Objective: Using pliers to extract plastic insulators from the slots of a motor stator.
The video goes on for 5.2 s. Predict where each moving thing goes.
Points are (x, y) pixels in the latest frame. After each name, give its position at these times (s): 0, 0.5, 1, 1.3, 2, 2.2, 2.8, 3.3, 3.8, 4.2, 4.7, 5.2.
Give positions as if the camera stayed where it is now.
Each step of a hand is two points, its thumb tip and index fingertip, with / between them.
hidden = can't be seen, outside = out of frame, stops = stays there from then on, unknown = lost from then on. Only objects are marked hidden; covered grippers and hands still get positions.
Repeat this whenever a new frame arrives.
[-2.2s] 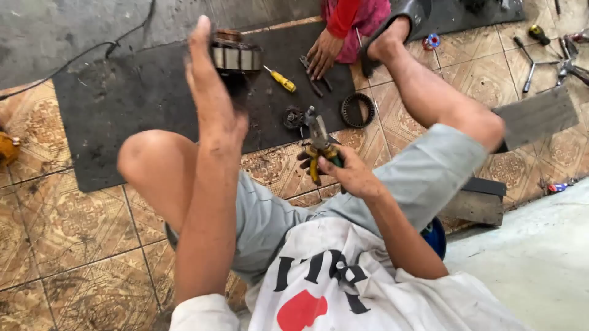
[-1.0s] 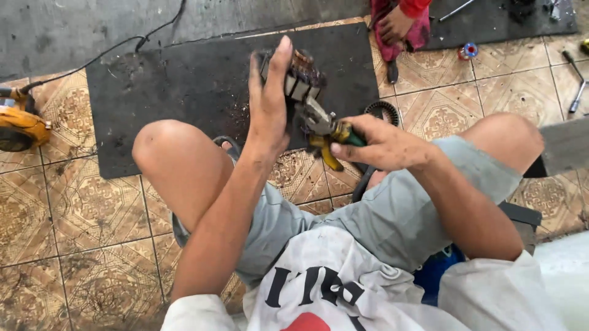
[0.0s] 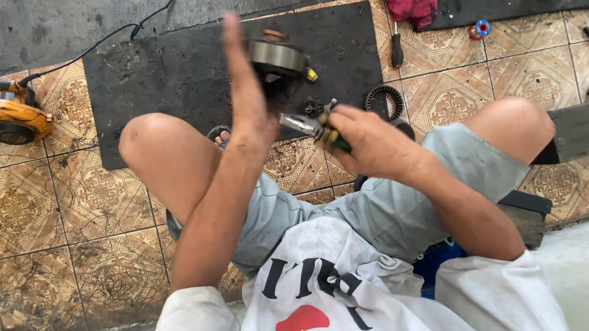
round motor core with copper windings: (278, 58) (258, 60) (261, 64) (276, 71) (277, 68) (261, 65) (299, 81) (281, 69) (277, 67) (278, 74) (273, 74) (268, 76)
pliers with green and yellow handles: (319, 131) (348, 107) (324, 131) (326, 132) (330, 126) (327, 118) (359, 100) (318, 150) (342, 137) (337, 133) (331, 127) (334, 125)
left hand: (229, 32)/(278, 33) (214, 32)/(257, 31) (219, 41)/(282, 31) (235, 44)/(298, 40) (237, 41)/(297, 36) (217, 50)/(255, 31) (266, 51)/(302, 50) (257, 50)/(234, 37) (260, 69)/(225, 31) (262, 69)/(254, 34) (256, 68)/(251, 37) (259, 66)/(250, 43)
right hand: (332, 147)/(328, 133) (342, 135)/(342, 128) (330, 153)/(333, 151) (333, 157)/(327, 153) (328, 156)/(341, 155) (321, 138)/(339, 142) (351, 124)/(343, 121) (316, 173)/(327, 156) (353, 155)/(341, 157) (343, 157)/(340, 160) (329, 144)/(332, 126) (335, 139)/(336, 123)

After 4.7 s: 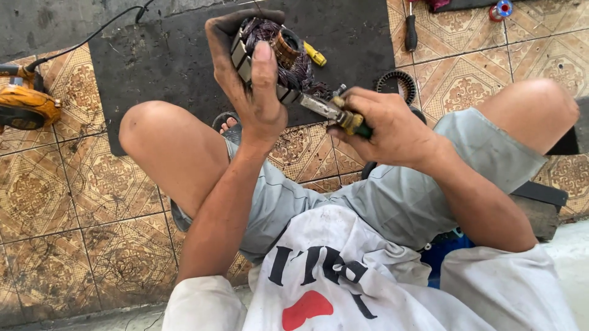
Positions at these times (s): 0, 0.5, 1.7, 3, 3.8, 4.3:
round motor core with copper windings: (278, 59) (273, 60) (279, 52) (297, 52) (283, 51) (144, 24)
pliers with green and yellow handles: (341, 116) (343, 113) (331, 118) (382, 85) (341, 123) (354, 154)
left hand: (261, 52)/(254, 17) (263, 50)/(254, 24) (235, 22)/(292, 20) (289, 30)/(277, 27) (248, 17)/(275, 22) (94, 19)/(131, 14)
right hand: (338, 134)/(341, 115) (344, 128)/(345, 111) (329, 143)/(334, 127) (359, 114)/(363, 105) (350, 146)/(362, 147) (368, 165)/(373, 160)

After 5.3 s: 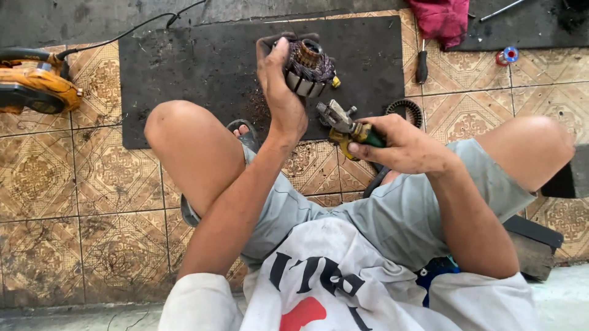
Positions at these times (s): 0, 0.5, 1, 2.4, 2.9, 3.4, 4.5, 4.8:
round motor core with copper windings: (308, 68) (301, 75) (302, 76) (307, 75) (300, 81) (316, 79) (306, 84) (302, 74)
pliers with green and yellow handles: (351, 131) (351, 118) (337, 108) (338, 97) (343, 93) (341, 103) (336, 96) (335, 109)
left hand: (282, 47)/(290, 41) (248, 72)/(298, 60) (257, 84)/(298, 73) (282, 71)/(311, 61) (302, 75)/(280, 77) (301, 64)/(304, 67) (293, 71)/(279, 93) (281, 66)/(303, 66)
right hand: (355, 152)/(359, 153) (356, 136)/(368, 133) (344, 125)/(357, 123) (356, 109)/(357, 94) (366, 97)/(364, 89) (354, 123)/(354, 114) (355, 100)/(354, 93) (341, 122)/(346, 120)

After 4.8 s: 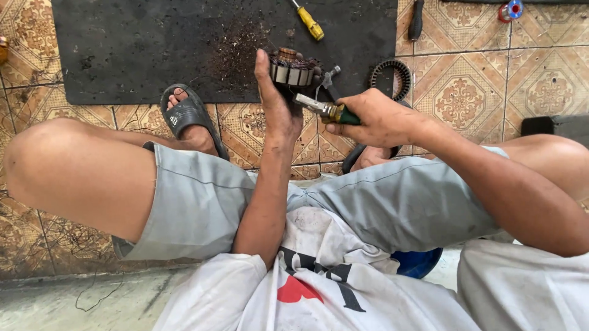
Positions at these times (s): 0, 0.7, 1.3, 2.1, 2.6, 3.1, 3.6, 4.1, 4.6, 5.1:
round motor core with copper windings: (291, 69) (297, 73) (299, 73) (288, 72) (297, 75) (279, 73) (277, 71) (297, 76) (303, 75) (303, 75)
pliers with green and yellow handles: (330, 111) (332, 109) (332, 110) (323, 96) (317, 106) (338, 97) (351, 111) (344, 114) stops
left hand: (261, 59)/(291, 53) (268, 63)/(297, 62) (271, 64)/(290, 54) (281, 68)/(249, 75) (266, 56)/(299, 56) (248, 63)/(287, 56) (240, 61)/(280, 55) (259, 57)/(312, 61) (265, 59)/(321, 58) (265, 59)/(319, 55)
right hand: (336, 131)/(342, 125) (337, 129)/(348, 125) (338, 130)/(349, 127) (348, 106)/(343, 92) (342, 104)/(337, 98) (358, 107)/(352, 89) (357, 130)/(360, 111) (350, 131)/(354, 114) (347, 136)/(342, 113) (350, 133)/(347, 112)

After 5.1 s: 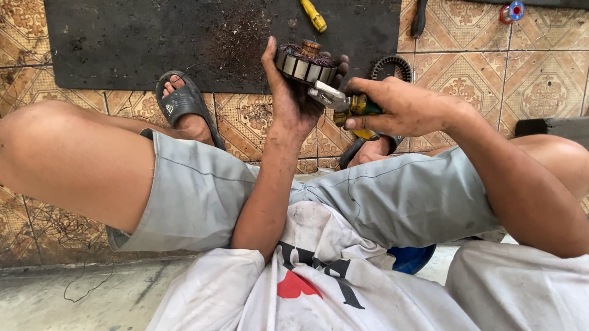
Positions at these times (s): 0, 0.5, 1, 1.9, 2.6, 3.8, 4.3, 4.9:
pliers with green and yellow handles: (349, 106) (341, 99) (341, 98) (358, 153) (352, 112) (372, 78) (382, 60) (327, 175)
left hand: (268, 46)/(323, 44) (273, 44)/(320, 52) (268, 45)/(322, 49) (272, 46)/(305, 42) (288, 55)/(311, 36) (266, 53)/(308, 42) (267, 54)/(320, 51) (314, 62)/(297, 63)
right hand: (353, 126)/(350, 104) (366, 110)/(358, 90) (345, 117)/(344, 91) (380, 162)/(361, 156) (356, 129)/(354, 122) (382, 101)/(390, 78) (376, 84)/(391, 57) (338, 184)/(333, 170)

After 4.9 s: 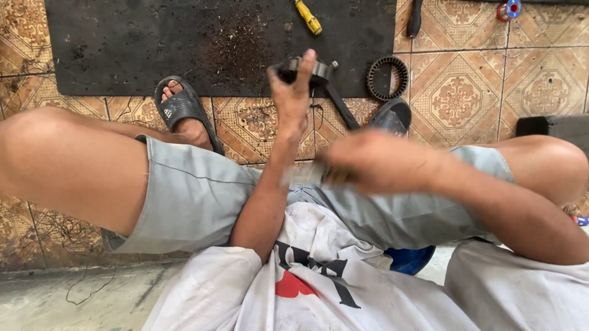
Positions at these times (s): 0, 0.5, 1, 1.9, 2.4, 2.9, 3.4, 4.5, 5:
round motor core with copper windings: (305, 71) (286, 62) (300, 66) (313, 65) (311, 66) (299, 62) (276, 62) (290, 75) (284, 80)
pliers with green and yellow handles: (322, 173) (353, 189) (383, 204) (343, 99) (345, 95) (314, 89) (333, 92) (327, 115) (321, 127)
left hand: (308, 61)/(292, 62) (255, 51)/(286, 49) (275, 50)/(297, 49) (289, 53)/(310, 48) (291, 54)/(304, 50) (267, 48)/(296, 49) (250, 52)/(307, 41) (264, 56)/(318, 47) (268, 56)/(311, 58)
right hand: (333, 182)/(327, 167) (372, 141)/(367, 138) (410, 219)/(400, 201) (350, 116)/(342, 97) (346, 115)/(344, 95) (340, 99)/(328, 81) (346, 101)/(337, 79) (332, 134)/(325, 111) (322, 143)/(314, 120)

